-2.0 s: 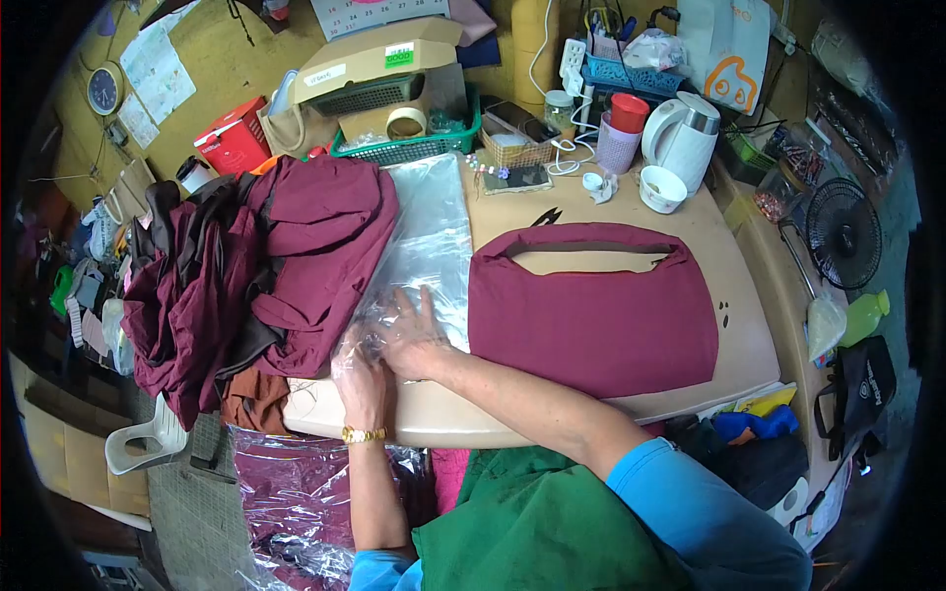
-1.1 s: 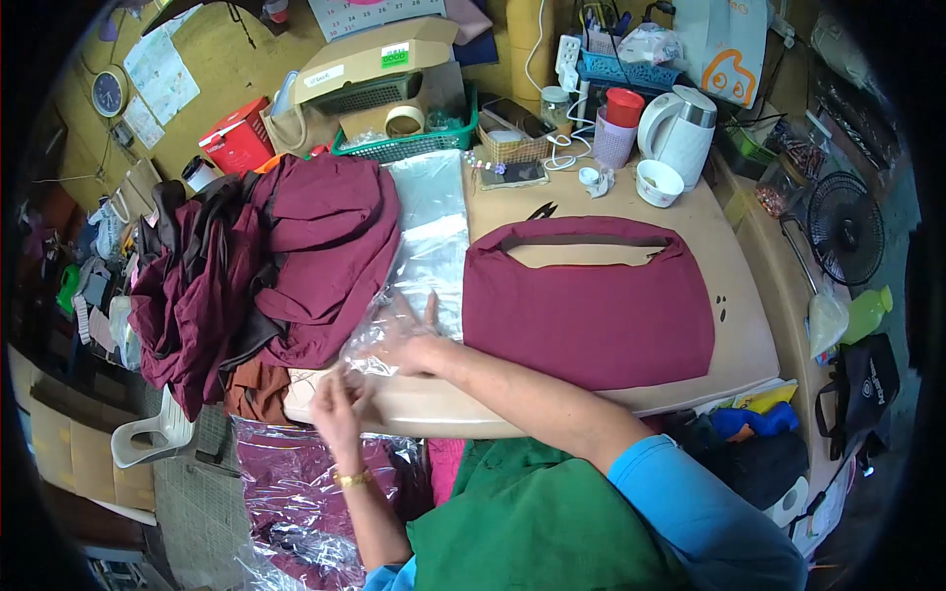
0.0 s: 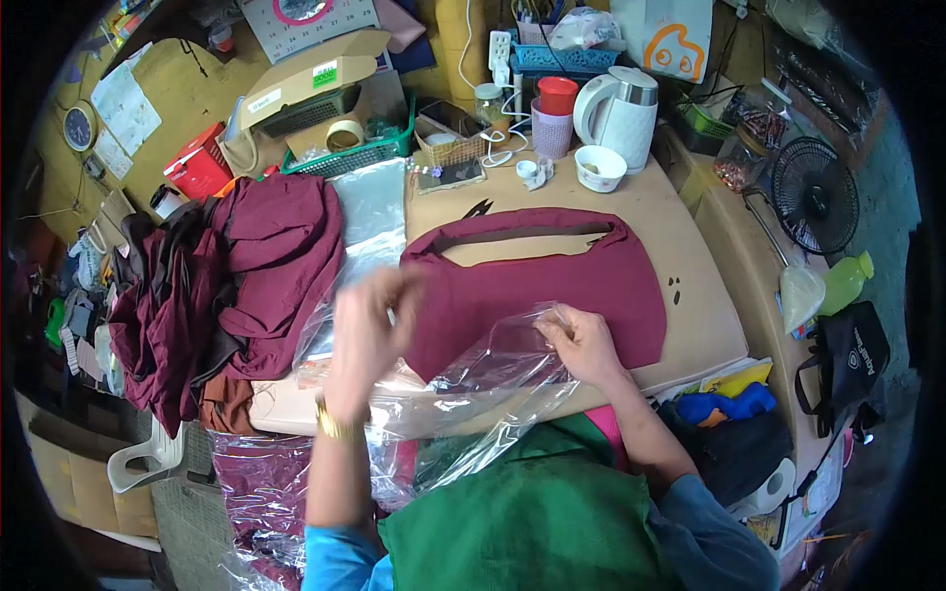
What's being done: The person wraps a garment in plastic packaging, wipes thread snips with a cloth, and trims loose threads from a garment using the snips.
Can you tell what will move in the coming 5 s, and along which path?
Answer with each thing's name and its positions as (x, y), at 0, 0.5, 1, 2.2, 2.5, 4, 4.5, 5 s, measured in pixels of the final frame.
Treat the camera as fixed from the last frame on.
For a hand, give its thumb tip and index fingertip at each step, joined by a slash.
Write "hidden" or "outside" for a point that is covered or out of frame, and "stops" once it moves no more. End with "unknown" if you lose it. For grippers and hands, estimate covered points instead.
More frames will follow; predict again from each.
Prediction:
clear plastic bag: (480, 387) (479, 388) (476, 385) (489, 399) (518, 381) (490, 413) (460, 412) (513, 376)
left hand: (414, 290)/(421, 278) (408, 189)/(405, 175) (405, 176)/(395, 178) (514, 360)/(501, 348) (473, 364)/(457, 380) (427, 388)/(437, 393) (329, 356)/(346, 338) (349, 359)/(368, 346)
right hand: (543, 325)/(541, 325) (542, 337)/(548, 334) (543, 340)/(545, 332) (541, 322)/(540, 321) (630, 282)/(630, 291) (639, 335)/(640, 341) (615, 401)/(614, 397) (660, 312)/(644, 335)

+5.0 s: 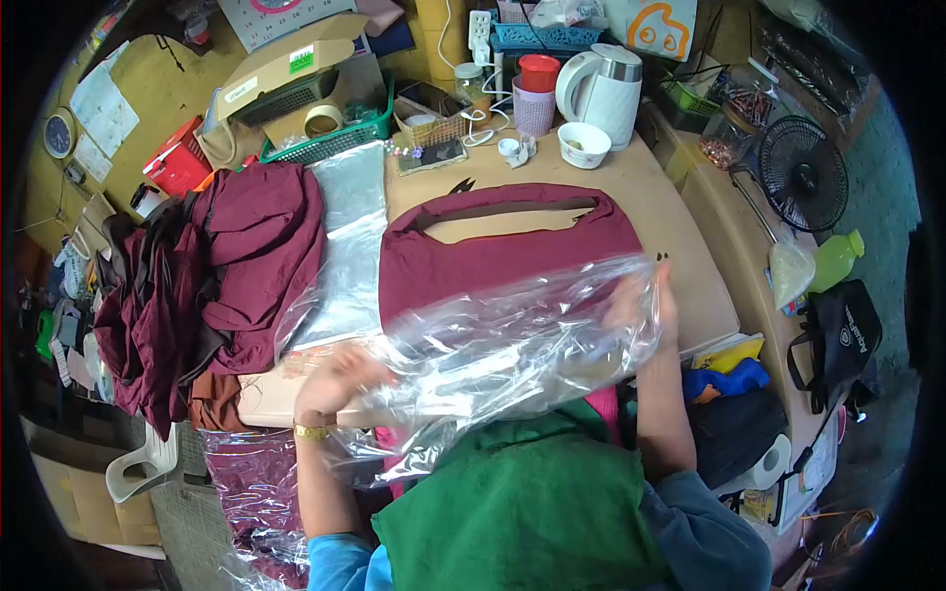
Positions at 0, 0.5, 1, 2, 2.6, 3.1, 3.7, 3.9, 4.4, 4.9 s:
clear plastic bag: (503, 355) (430, 367) (508, 355) (512, 311) (452, 385) (481, 374) (480, 372) (480, 374) (439, 405) (430, 355)
left hand: (332, 345)/(352, 331) (300, 319)/(318, 330) (354, 362)/(378, 375) (478, 376)/(473, 365) (394, 431)/(384, 423) (464, 384)/(469, 325) (473, 386)/(471, 328) (472, 385)/(471, 328) (332, 337)/(325, 320) (285, 285)/(301, 288)
right hand: (651, 286)/(636, 309) (573, 377)/(565, 375) (641, 296)/(614, 311) (492, 225)/(498, 215) (518, 180)/(522, 187) (485, 215)/(484, 215) (546, 148)/(549, 158) (600, 148)/(595, 158) (492, 394)/(480, 362) (562, 374)/(533, 345)

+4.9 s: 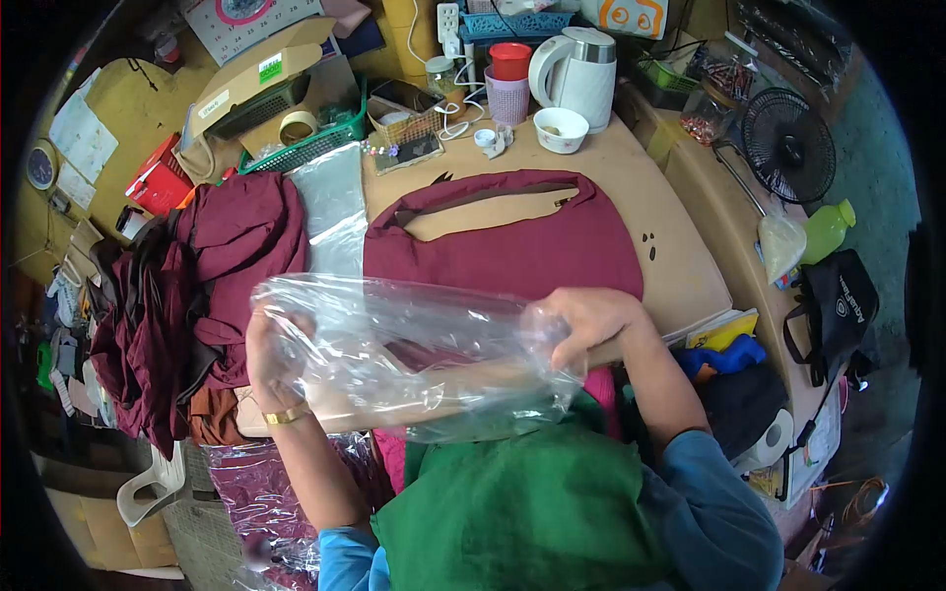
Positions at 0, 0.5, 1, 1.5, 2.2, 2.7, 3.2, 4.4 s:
clear plastic bag: (414, 355) (300, 273) (313, 282) (316, 276) (339, 262) (379, 290) (373, 319) (508, 218)
maroon fabric shoulder bag: (503, 266) (503, 266) (503, 266) (493, 297) (509, 298) (529, 319) (486, 303) (543, 280)
left hand: (267, 296)/(283, 298) (179, 352)/(169, 339) (441, 320)/(409, 281) (493, 338)/(428, 278) (498, 344)/(450, 274) (333, 396)/(303, 368) (323, 396)/(320, 390) (425, 356)/(443, 324)
right hand: (549, 364)/(519, 337) (547, 293)/(539, 242) (569, 329)/(568, 290) (608, 332)/(585, 314) (596, 314)/(590, 308) (510, 324)/(502, 302) (450, 310)/(439, 294) (473, 187)/(477, 144)

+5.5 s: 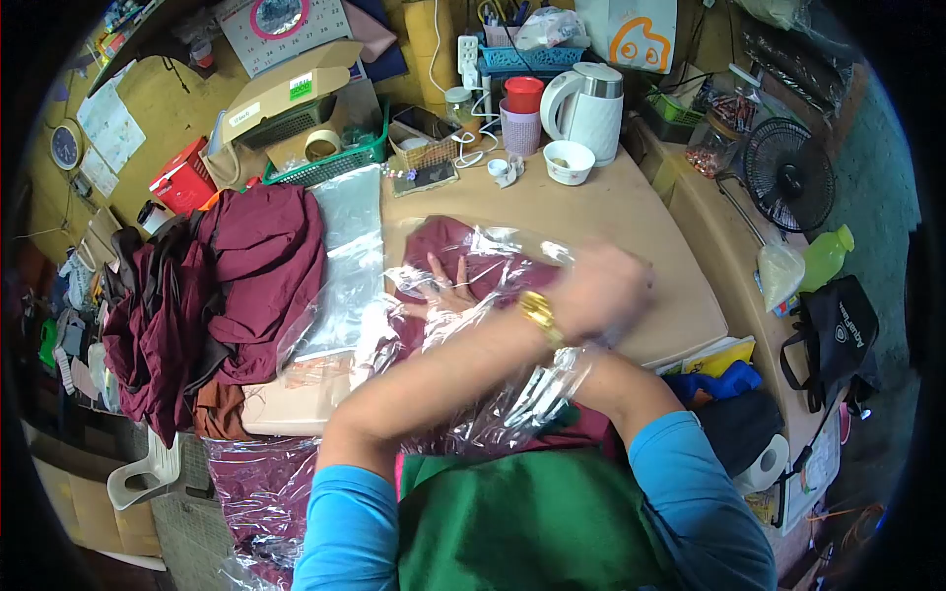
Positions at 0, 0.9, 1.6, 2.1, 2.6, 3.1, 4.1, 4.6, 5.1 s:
clear plastic bag: (480, 340) (538, 309) (517, 312) (521, 330) (473, 268) (474, 307) (491, 315) (497, 279) (448, 174)
maroon fabric shoulder bag: (473, 318) (479, 291) (466, 309) (443, 327) (369, 300) (392, 341) (384, 345) (428, 332) (357, 253)
left hand: (625, 292)/(635, 286) (515, 418)/(517, 396) (462, 337)/(439, 307) (390, 319)/(397, 325) (297, 316)/(301, 331) (395, 305)/(363, 267) (420, 314)/(384, 282) (360, 328)/(325, 301) (335, 316)/(356, 309)
right hand: (414, 350)/(392, 297) (409, 317)/(406, 292) (435, 270)/(438, 227) (654, 430)/(621, 424) (647, 266)/(648, 273) (583, 218)/(594, 213) (634, 252)/(649, 251) (596, 61)/(577, 57) outside

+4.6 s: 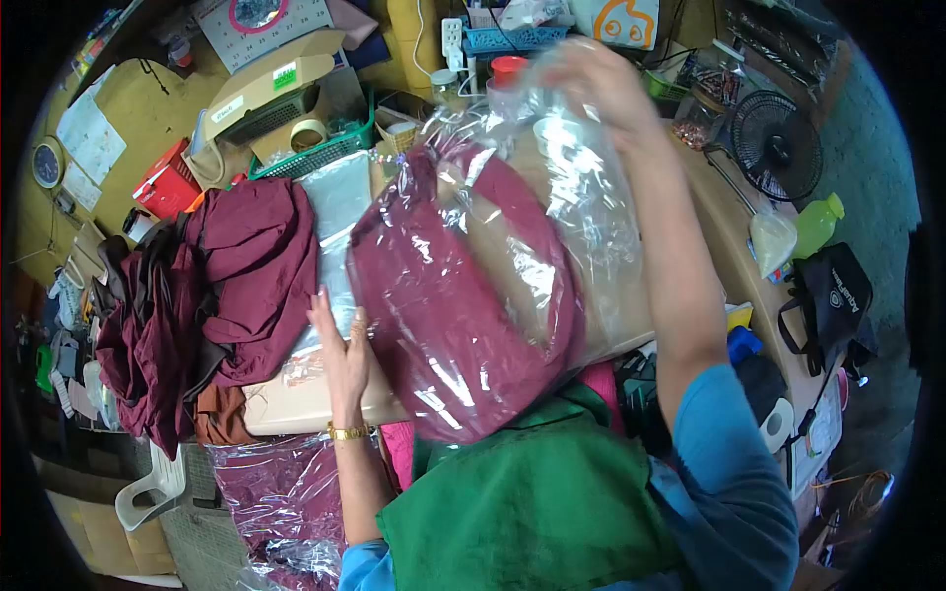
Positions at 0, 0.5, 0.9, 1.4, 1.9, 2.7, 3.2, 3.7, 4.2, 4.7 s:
clear plastic bag: (503, 251) (455, 144) (429, 301) (424, 296) (414, 291) (414, 300) (416, 304) (411, 310) (418, 305) (409, 312)
maroon fabric shoulder bag: (436, 310) (363, 228) (343, 324) (379, 327) (368, 325) (358, 304) (356, 312) (356, 323) stops
left hand: (362, 313)/(323, 289) (337, 302)/(357, 294) (266, 353)/(240, 324) (331, 240)/(329, 239) (239, 204)/(245, 213) (461, 253)/(448, 217) (463, 288)/(456, 270) (463, 294)/(476, 261) (474, 312)/(465, 310) (469, 294)/(465, 295)
right hand: (592, 34)/(573, 31) outside (554, 238)/(553, 226) (584, 263)/(592, 269) (603, 211)/(601, 211) (505, 230)/(507, 219) (519, 221)/(519, 209) (474, 251)/(466, 257) (524, 229)/(521, 217) (467, 300)/(462, 293)

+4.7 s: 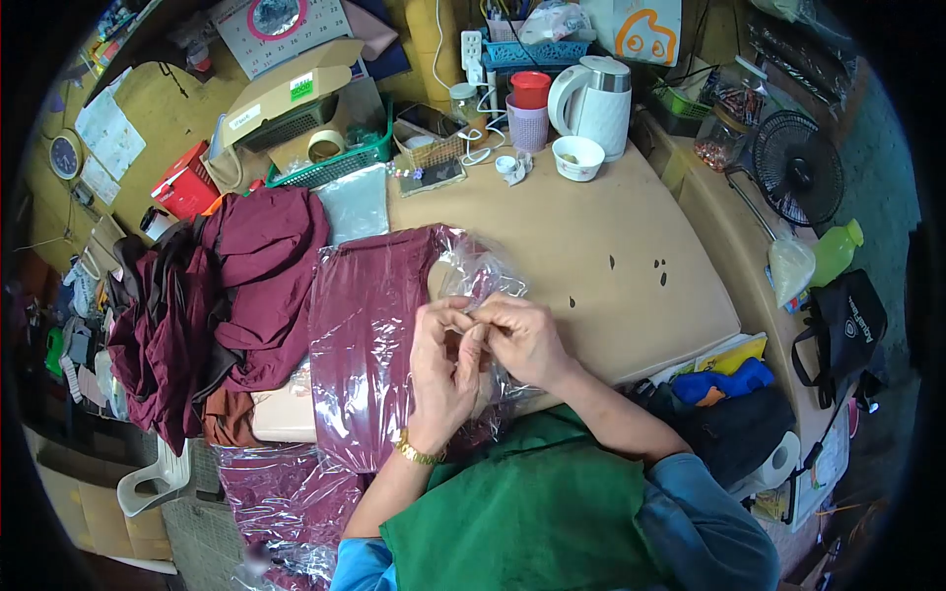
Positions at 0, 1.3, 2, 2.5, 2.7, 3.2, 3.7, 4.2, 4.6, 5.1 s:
clear plastic bag: (414, 340) (413, 339) (412, 340) (412, 342) (416, 342) (462, 325) (444, 325) (465, 326) (464, 326) (420, 188)
maroon fabric shoulder bag: (367, 347) (367, 346) (367, 347) (367, 349) (368, 349) (394, 337) (395, 333) (396, 333) (396, 341) (501, 264)
left hand: (475, 325)/(471, 326) (491, 337)/(484, 325) (495, 347)/(487, 328) (504, 343)/(504, 320) (501, 332)/(498, 328) (423, 331)/(401, 300) (435, 347)/(408, 316) unknown
right hand: (473, 329)/(468, 322) (503, 322)/(505, 320) (508, 324)/(502, 314) (509, 322)/(505, 333) (515, 324)/(509, 330) (623, 265)/(621, 262) (561, 325)/(561, 311) (566, 226)/(565, 210) (626, 261)/(620, 243) (614, 274)/(610, 259)

